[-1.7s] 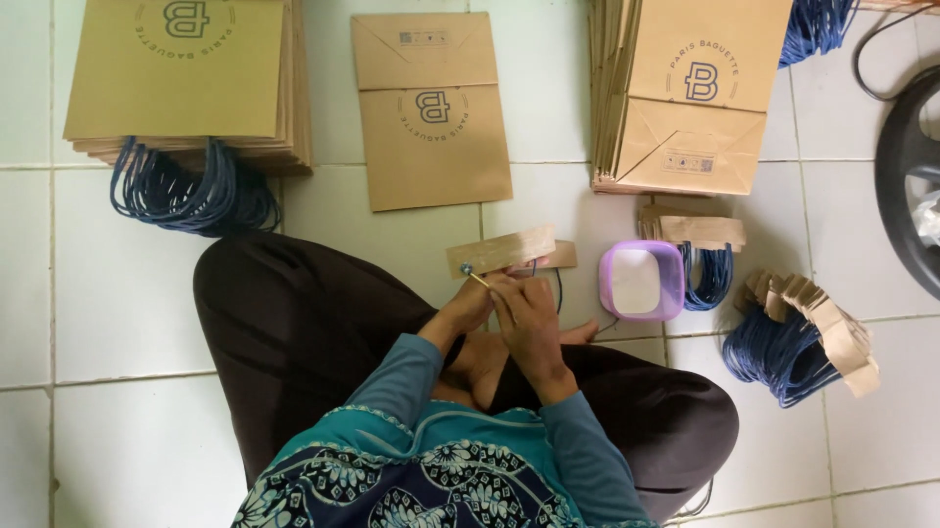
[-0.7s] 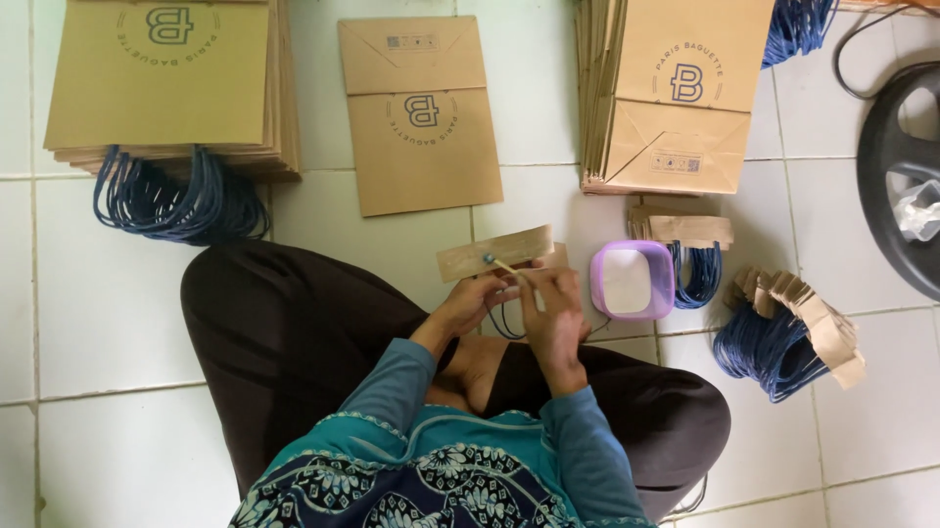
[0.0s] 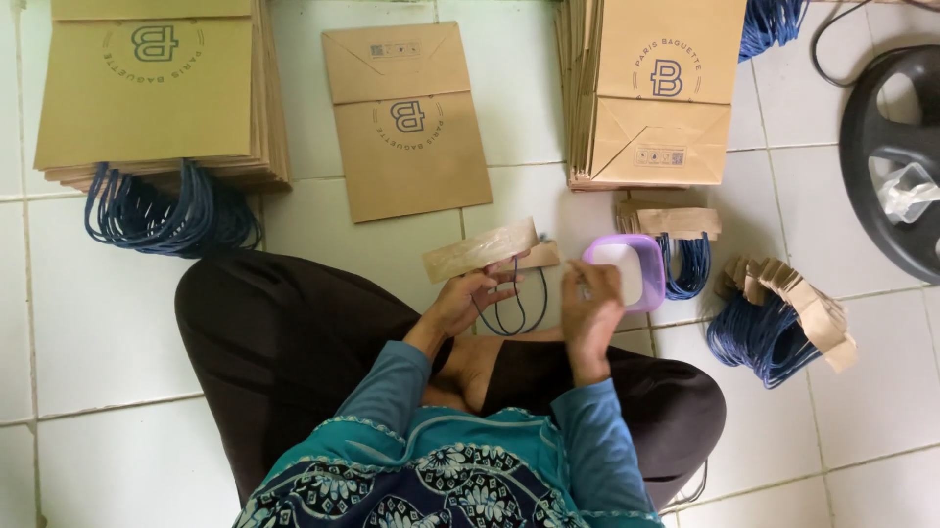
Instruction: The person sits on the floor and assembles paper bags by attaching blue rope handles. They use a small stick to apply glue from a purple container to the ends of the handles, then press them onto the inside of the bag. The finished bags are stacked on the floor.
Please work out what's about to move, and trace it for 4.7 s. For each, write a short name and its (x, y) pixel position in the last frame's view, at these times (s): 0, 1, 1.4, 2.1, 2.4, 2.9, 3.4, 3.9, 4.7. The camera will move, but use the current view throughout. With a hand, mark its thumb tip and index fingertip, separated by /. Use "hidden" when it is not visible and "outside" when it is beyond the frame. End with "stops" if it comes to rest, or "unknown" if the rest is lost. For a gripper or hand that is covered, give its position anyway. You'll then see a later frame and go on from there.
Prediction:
small wooden glue stick: (558, 254) (624, 302) stops
blue rope handle with paper strip: (486, 264) (502, 200) (522, 207) (425, 241) (453, 224) (440, 234) stops
left hand: (496, 283)/(507, 267) (459, 277)/(459, 286) (411, 219)/(413, 179) (403, 185)/(404, 187) (401, 185)/(403, 186) (412, 193)/(410, 194) (417, 195)/(413, 195) stops
right hand: (573, 273)/(572, 265) (538, 218)/(541, 205) (544, 230)/(548, 228) (458, 244)/(461, 238) (484, 232)/(485, 226) (469, 219)/(467, 211) (471, 220)/(467, 217) (471, 221)/(467, 220) (463, 208)/(467, 207)

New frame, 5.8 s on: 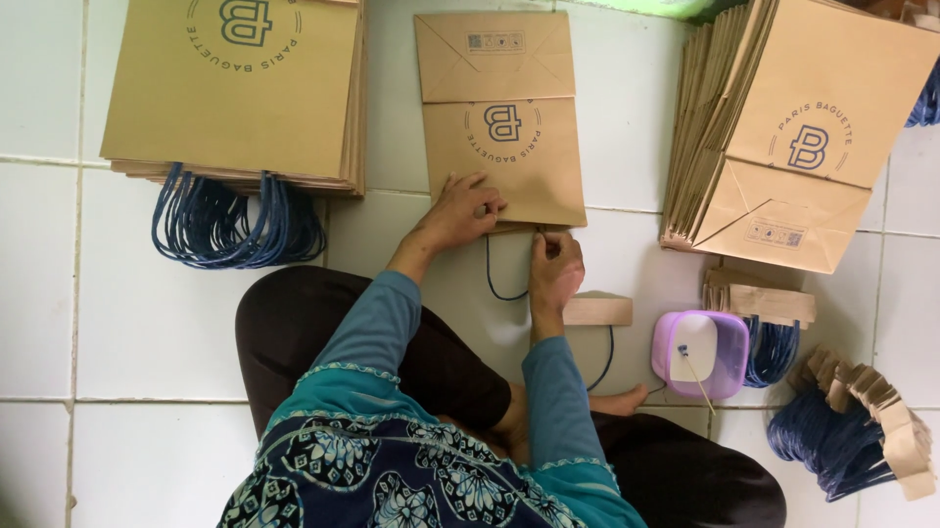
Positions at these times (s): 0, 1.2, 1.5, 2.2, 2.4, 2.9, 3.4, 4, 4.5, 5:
left hand: (496, 219)/(494, 218) (496, 220)/(492, 217) (495, 219)/(492, 218) (495, 219)/(493, 217) (495, 218)/(492, 217) (493, 219)/(492, 218) (492, 219)/(492, 220) (499, 224)/(496, 217) (498, 216)/(506, 182) (502, 204)/(504, 170)
right hand: (536, 239)/(544, 237) (483, 254)/(486, 251) (484, 253)/(486, 250) (542, 244)/(543, 238) (540, 243)/(541, 239) (543, 245)/(540, 239) (542, 241)/(543, 239) (542, 243)/(543, 238) (515, 206)/(527, 173) (507, 224)/(509, 192)

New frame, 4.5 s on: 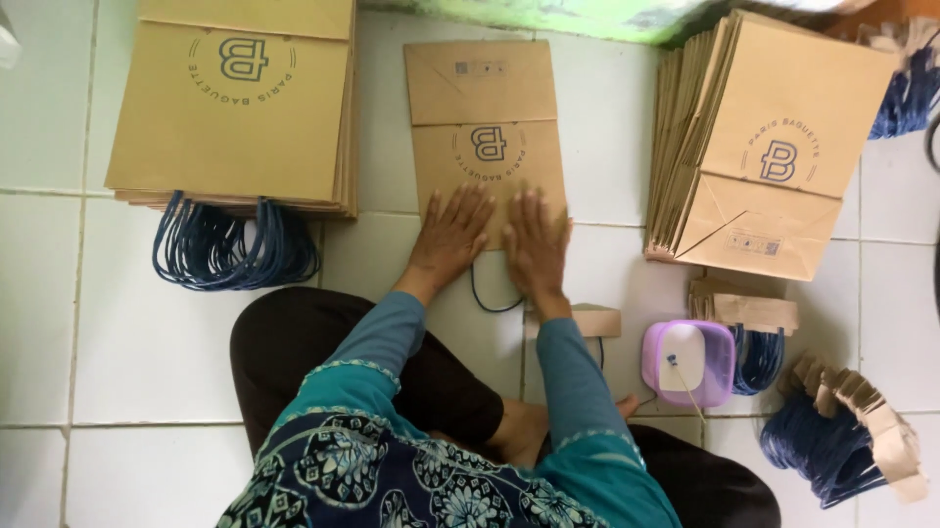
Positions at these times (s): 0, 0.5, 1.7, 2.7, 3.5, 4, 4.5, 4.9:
small wooden glue stick: (686, 387) (686, 387) (696, 380) (687, 370) (586, 330) (603, 326) stops
blue rope handle with paper strip: (589, 331) (589, 331) (589, 331) (589, 341) (571, 329) stops
left hand: (489, 231)/(496, 199) (493, 221)/(495, 188) (501, 245)/(506, 218) (562, 334)/(551, 297) (574, 327)/(554, 303) (560, 310)/(565, 304) stops
right hand: (506, 222)/(516, 190) (498, 240)/(500, 209) (673, 353)/(682, 338) (690, 374)/(690, 373) (593, 340)/(592, 338) (601, 337)/(602, 335) (596, 337)/(602, 334) (593, 336)/(598, 333)

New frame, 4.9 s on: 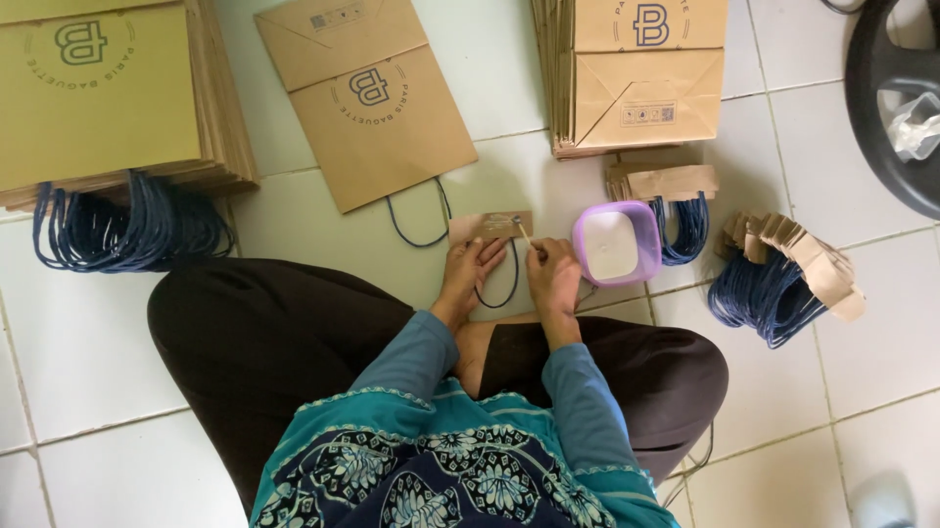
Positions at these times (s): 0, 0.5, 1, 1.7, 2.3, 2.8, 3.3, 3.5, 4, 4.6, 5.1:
small wooden glue stick: (526, 236) (511, 235) (509, 235) (533, 246) (620, 236) (609, 252) (626, 237) (536, 241) (516, 243) (510, 244) (501, 244)
right hand: (528, 251)/(532, 246) (520, 250)/(523, 244) (519, 248)/(521, 244) (534, 260)/(536, 254) (621, 254)/(621, 245) (611, 263)/(612, 261) (628, 255)/(627, 249) (552, 253)/(553, 247) (526, 256)/(526, 251) (522, 256)/(524, 252) (514, 255)/(514, 251)

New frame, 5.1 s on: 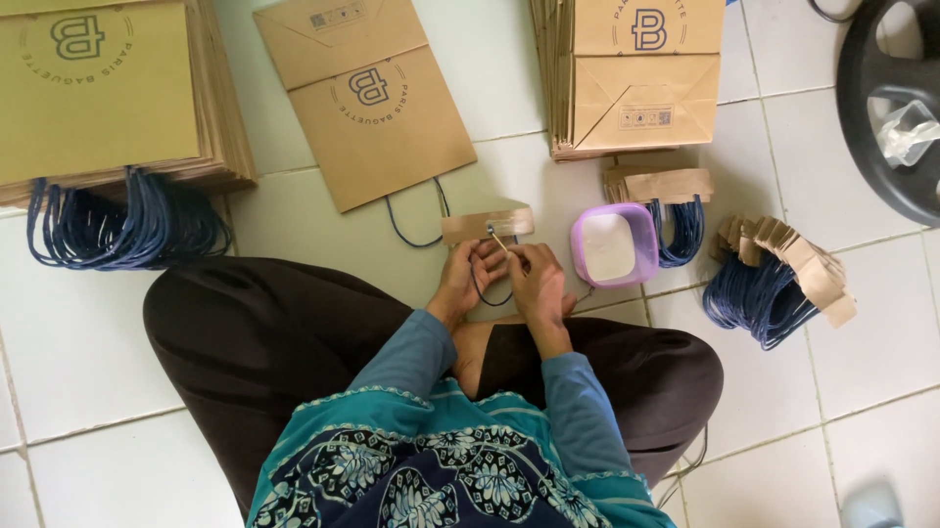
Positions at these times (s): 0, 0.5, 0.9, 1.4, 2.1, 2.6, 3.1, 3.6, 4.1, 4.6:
small wooden glue stick: (501, 243) (492, 243) (493, 239) (486, 233) (484, 235) (474, 237) (466, 239) (472, 238) (469, 236) (500, 241)
left hand: (477, 240)/(498, 232) (479, 242)/(494, 237) (486, 246)/(499, 239) (488, 249)/(495, 243) (484, 244)/(493, 244) (486, 248)/(486, 248) (483, 248)/(489, 250) (486, 247)/(490, 253) (487, 248)/(493, 255) (490, 244)/(501, 238)
right hand: (513, 255)/(514, 250) (505, 256)/(505, 250) (504, 254)/(505, 247) (494, 250)/(497, 246) (497, 250)/(497, 246) (487, 251)/(488, 246) (479, 251)/(478, 247) (486, 249)/(484, 245) (483, 249)/(483, 246) (508, 254)/(509, 250)

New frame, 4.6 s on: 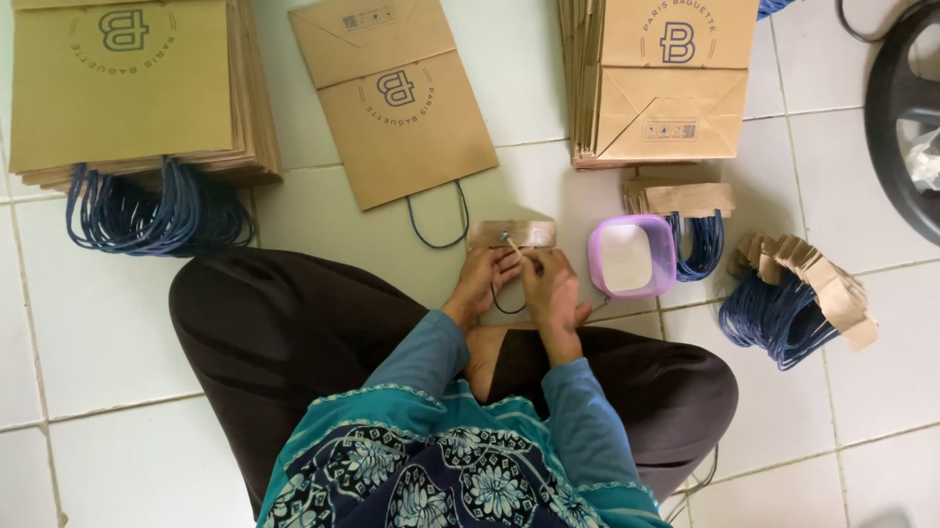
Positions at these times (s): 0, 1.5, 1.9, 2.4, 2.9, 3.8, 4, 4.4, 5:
small wooden glue stick: (515, 248) (637, 265) (629, 246) (536, 249) (522, 254) (536, 249) (512, 252) (519, 254) (532, 250)
right hand: (523, 262)/(524, 257) (644, 277)/(643, 274) (636, 266)/(636, 257) (549, 259)/(550, 255) (535, 260)/(537, 256) (546, 259)/(547, 255) (524, 259)/(523, 254) (530, 261)/(529, 256) (544, 258)/(544, 254)

